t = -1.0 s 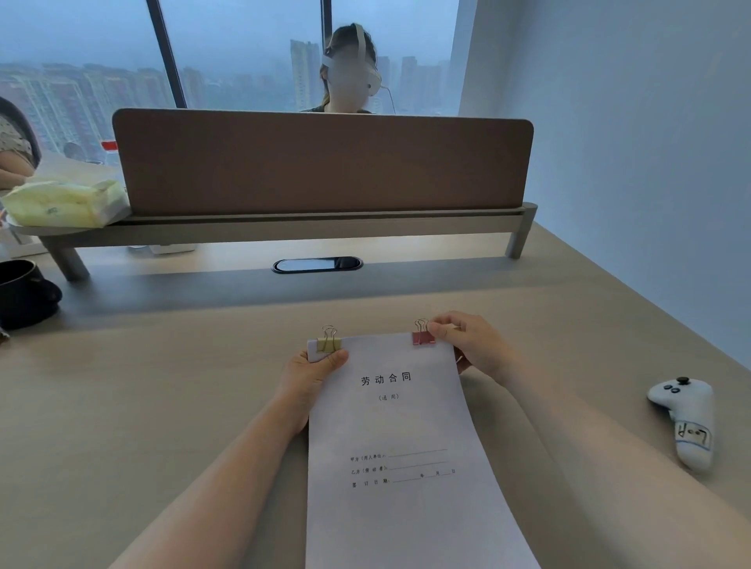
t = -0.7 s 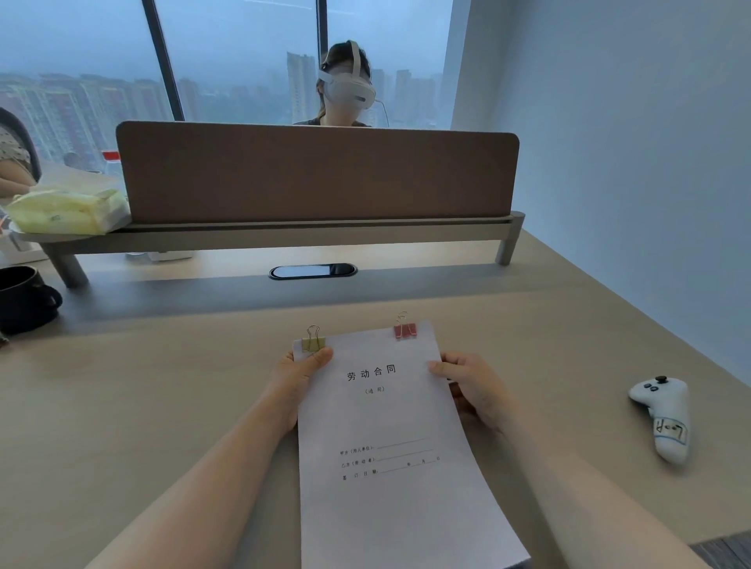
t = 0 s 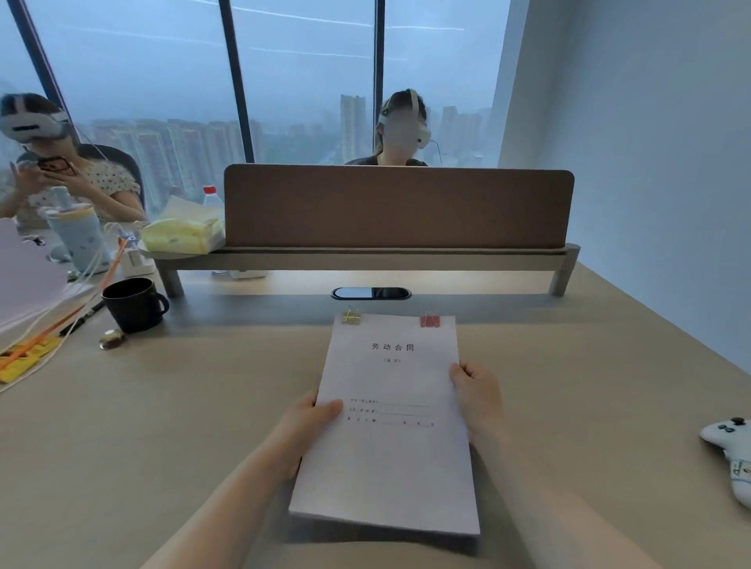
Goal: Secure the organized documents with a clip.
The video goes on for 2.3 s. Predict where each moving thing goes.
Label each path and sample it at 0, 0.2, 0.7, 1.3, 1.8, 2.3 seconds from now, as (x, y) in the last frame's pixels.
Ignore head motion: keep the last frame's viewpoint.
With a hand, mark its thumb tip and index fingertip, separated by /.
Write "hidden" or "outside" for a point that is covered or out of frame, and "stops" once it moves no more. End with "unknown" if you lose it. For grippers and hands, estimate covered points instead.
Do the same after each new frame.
clipped stack of white documents: (388, 406) (352, 392) (260, 373) (249, 370) stops
left hand: (342, 408)/(347, 405) (302, 395)/(307, 393) (213, 376)/(216, 372) (205, 365)/(202, 368) (209, 369)/(204, 380) (203, 366)/(201, 359)
right hand: (451, 372)/(457, 382) (412, 362)/(413, 371) (317, 376)/(309, 385) (299, 364)/(305, 371) (300, 368)/(318, 366) (327, 380)/(326, 389)

